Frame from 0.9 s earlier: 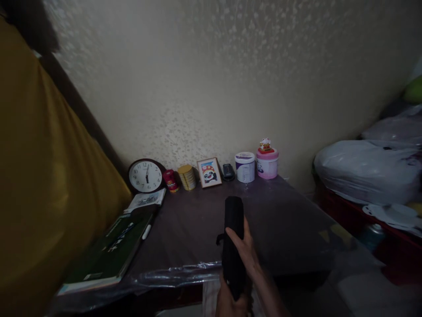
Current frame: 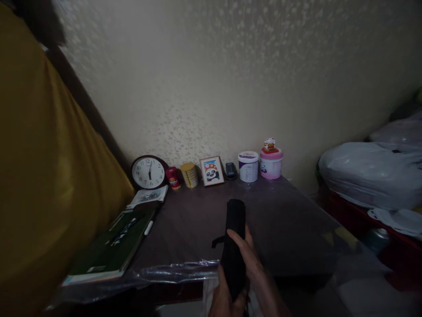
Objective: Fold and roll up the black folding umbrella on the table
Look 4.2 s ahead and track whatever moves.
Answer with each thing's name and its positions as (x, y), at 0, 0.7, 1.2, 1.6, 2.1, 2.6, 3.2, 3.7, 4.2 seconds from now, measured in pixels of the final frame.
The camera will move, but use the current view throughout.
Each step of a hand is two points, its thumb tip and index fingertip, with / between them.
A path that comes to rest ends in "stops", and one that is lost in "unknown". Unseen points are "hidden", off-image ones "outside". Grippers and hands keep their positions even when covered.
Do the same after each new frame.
black folding umbrella: (233, 249) (231, 248) (228, 244) (224, 238) (220, 239) stops

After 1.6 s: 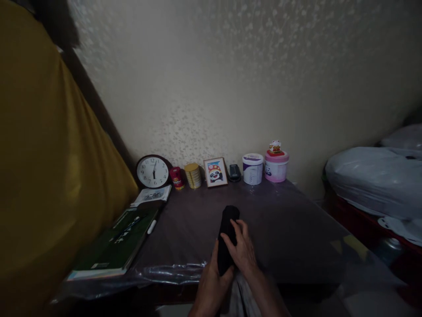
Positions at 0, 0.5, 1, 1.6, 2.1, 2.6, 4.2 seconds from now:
black folding umbrella: (228, 241) (224, 241) (224, 242) (224, 243) (223, 243) (224, 243) (208, 238)
left hand: (230, 266)/(219, 238) (225, 263)/(217, 237) (226, 266)/(218, 239) (225, 266)/(213, 242) (222, 280)/(216, 247) (222, 280)/(214, 247) (183, 276)/(188, 246)
right hand: (225, 234)/(229, 221) (231, 231)/(230, 236) (221, 229)/(222, 236) (223, 226)/(220, 231) (222, 234)/(217, 231) (242, 234)/(243, 242) (258, 230)/(255, 233)

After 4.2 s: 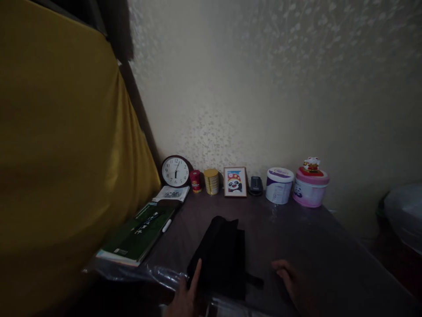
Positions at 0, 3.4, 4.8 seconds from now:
black folding umbrella: (218, 258) hidden (250, 265)
right hand: (278, 266)/(274, 268) (308, 275)/(305, 276) (238, 227)/(235, 228)

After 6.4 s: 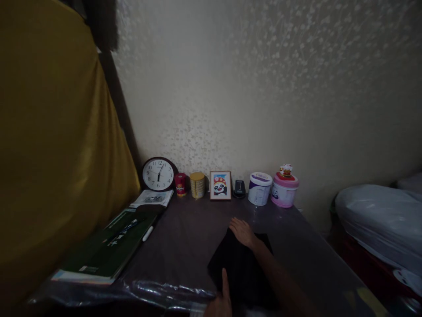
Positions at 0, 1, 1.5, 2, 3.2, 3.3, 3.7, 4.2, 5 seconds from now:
black folding umbrella: (238, 266) (240, 268) (230, 261) (231, 261) (227, 259) stops
left hand: (222, 304)/(223, 272) (228, 315)/(218, 272) (216, 306)/(208, 269) (219, 302)/(208, 269) (220, 304)/(208, 270) (219, 302)/(206, 270) (229, 283)/(233, 264) (217, 288)/(220, 272) (220, 303)/(218, 270)
right hand: (232, 226)/(229, 223) (230, 255)/(225, 249) (212, 243)/(208, 246) (257, 242)/(256, 238) (210, 236)/(213, 226) (210, 237)/(212, 227) (206, 240)/(203, 239) (206, 244)/(202, 246) (214, 244)/(200, 243)

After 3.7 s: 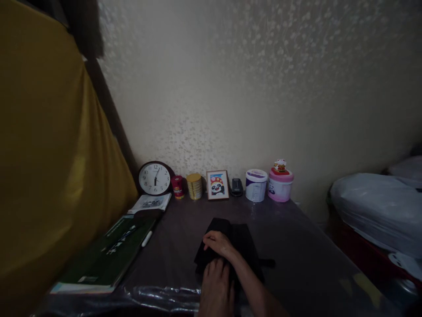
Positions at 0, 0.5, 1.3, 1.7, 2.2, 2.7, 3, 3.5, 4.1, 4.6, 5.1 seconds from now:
left hand: (229, 280)/(232, 261) (217, 286)/(220, 270) (220, 300)/(218, 268) (218, 303)/(214, 267) (219, 302)/(216, 263) (216, 301)/(215, 265) (217, 301)/(212, 267) (215, 301)/(211, 273) (221, 272)/(213, 255) (221, 296)/(212, 257) (218, 296)/(212, 258)
right hand: (205, 239)/(202, 239) (204, 244)/(201, 247) (212, 244)/(198, 243) (204, 246)/(198, 250) (204, 251)/(197, 251) (212, 237)/(207, 235) (215, 221)/(212, 217) (206, 271)/(201, 276) (254, 252)/(248, 249) (250, 239)/(249, 240) (236, 225)/(232, 223)

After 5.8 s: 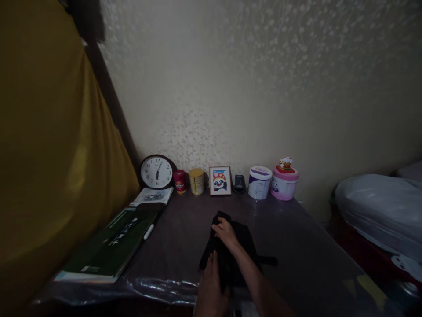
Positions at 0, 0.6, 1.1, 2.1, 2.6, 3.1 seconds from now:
left hand: (221, 291)/(214, 254) (224, 268)/(215, 260) (221, 273)/(219, 265) (217, 266)/(216, 265) (218, 269)/(215, 266) (224, 260)/(222, 248)
right hand: (213, 225)/(215, 218) (215, 227)/(212, 222) (230, 257)/(224, 258) (219, 223)/(214, 220) (215, 241)/(208, 242) (213, 297)/(204, 279)

